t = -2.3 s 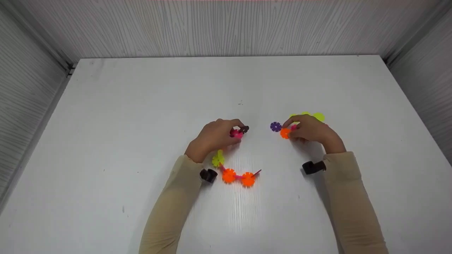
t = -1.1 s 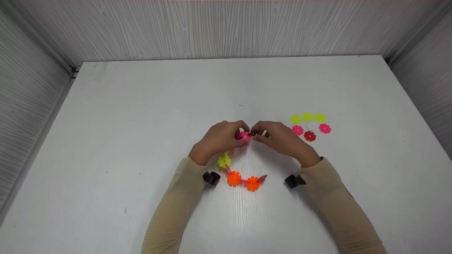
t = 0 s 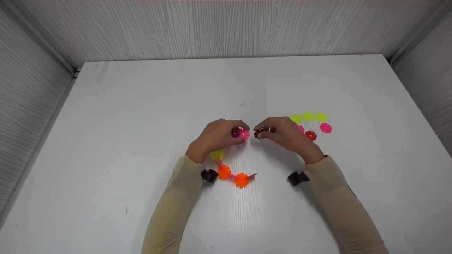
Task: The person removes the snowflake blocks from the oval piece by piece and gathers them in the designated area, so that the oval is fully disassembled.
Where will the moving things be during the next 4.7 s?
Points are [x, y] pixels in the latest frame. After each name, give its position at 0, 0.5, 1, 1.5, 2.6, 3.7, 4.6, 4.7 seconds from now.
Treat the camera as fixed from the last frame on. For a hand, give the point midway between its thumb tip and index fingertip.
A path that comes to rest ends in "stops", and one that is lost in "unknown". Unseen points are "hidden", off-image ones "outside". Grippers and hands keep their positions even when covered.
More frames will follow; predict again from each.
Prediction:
brown snowflake block: [259, 134] [265, 126] [276, 115] [282, 112] [281, 117] stops
purple snowflake block: [237, 133] [236, 132] [235, 134] [236, 133] [236, 134] [245, 136] hidden hidden
right hand: [253, 131] [260, 122] [274, 111] [282, 108] [284, 110] [248, 129] stops

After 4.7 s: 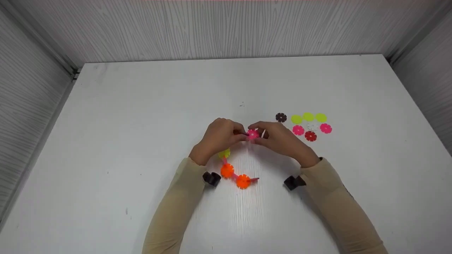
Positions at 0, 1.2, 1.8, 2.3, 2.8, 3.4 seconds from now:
pink snowflake block: [253, 134] [304, 107] [336, 109] [340, 118] [336, 120] [335, 120]
left hand: [244, 134] [235, 143] stops
right hand: [247, 133] [299, 105] [330, 106] [336, 113] [331, 117] [330, 115]

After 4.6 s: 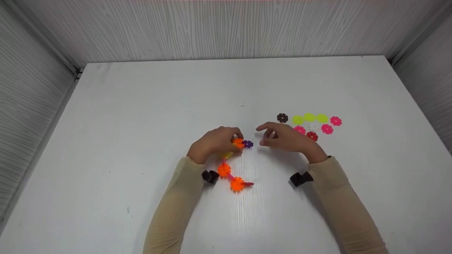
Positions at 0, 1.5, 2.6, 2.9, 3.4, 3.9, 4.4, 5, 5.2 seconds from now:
purple snowflake block: [248, 144] [256, 136] [257, 135] [257, 136] [261, 134] [283, 121] [310, 124] [342, 133] [347, 136]
orange snowflake block: [239, 143] [247, 138] [248, 137] [249, 138] [245, 138] stops
left hand: [239, 143] [247, 137] [248, 136] [249, 138] [246, 138] [243, 138] stops
right hand: [256, 134] [251, 137] [252, 136] [253, 137] [255, 130] [278, 119] [308, 120] [339, 128] [344, 131]

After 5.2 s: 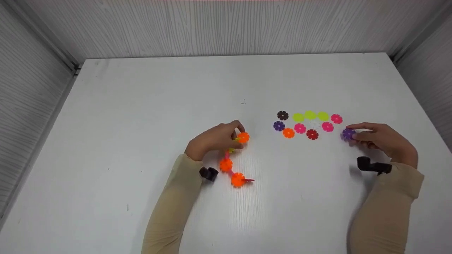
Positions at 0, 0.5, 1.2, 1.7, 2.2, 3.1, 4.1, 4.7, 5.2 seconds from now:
orange snowflake block: [243, 138] [243, 138] [244, 140] [244, 141] [248, 141] [255, 140] [260, 132] [281, 125] [294, 125]
yellow snowflake block: [237, 140] [237, 140] [238, 141] [237, 141] [241, 140] [249, 139] [244, 138] stops
right hand: [345, 129] [343, 130] [332, 113] [289, 116] [261, 131] [250, 138] [258, 128] [279, 120] [292, 119]

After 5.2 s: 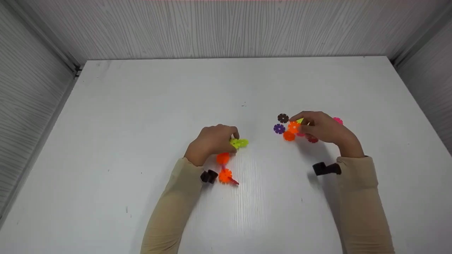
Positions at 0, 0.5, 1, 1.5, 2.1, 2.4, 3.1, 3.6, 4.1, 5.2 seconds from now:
chain of interlocked snowflake blocks: [223, 159] [224, 158] [226, 157] [226, 157] [226, 158] [227, 157] [234, 155] [237, 156] stops
orange snowflake block: [294, 128] [296, 137] [292, 143] [292, 141] [297, 149] [297, 150] hidden hidden hidden hidden
yellow snowflake block: [243, 143] [245, 141] [246, 141] [247, 141] [246, 141] [248, 141] [256, 139] [258, 138] [259, 137] [261, 136]
left hand: [233, 142] [235, 140] [236, 140] [236, 139] [236, 140] [238, 140] [245, 138] [249, 139] stops
right hand: [292, 122] [293, 132] [289, 138] [288, 135] [301, 143] [296, 142] [255, 141] stops

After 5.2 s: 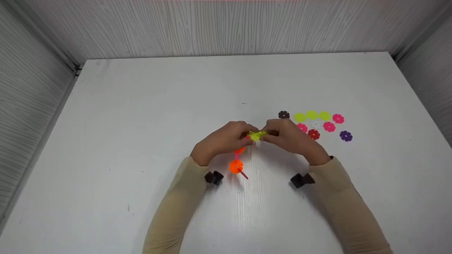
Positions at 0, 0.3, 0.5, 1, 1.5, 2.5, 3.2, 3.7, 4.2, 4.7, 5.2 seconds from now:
chain of interlocked snowflake blocks: [239, 152] [240, 153] [240, 152] [235, 147] [232, 149] [232, 152] stops
yellow snowflake block: [262, 133] [264, 135] [264, 136] [263, 134] [272, 129] [279, 123] [287, 122] [287, 124] [283, 135] stops
left hand: [253, 136] [255, 138] [256, 139] [251, 131] [246, 134] [241, 137] stops
right hand: [257, 136] [259, 139] [260, 138] [258, 132] [266, 125] [275, 119] [284, 117] [285, 119] [283, 130] [281, 132] [279, 130]

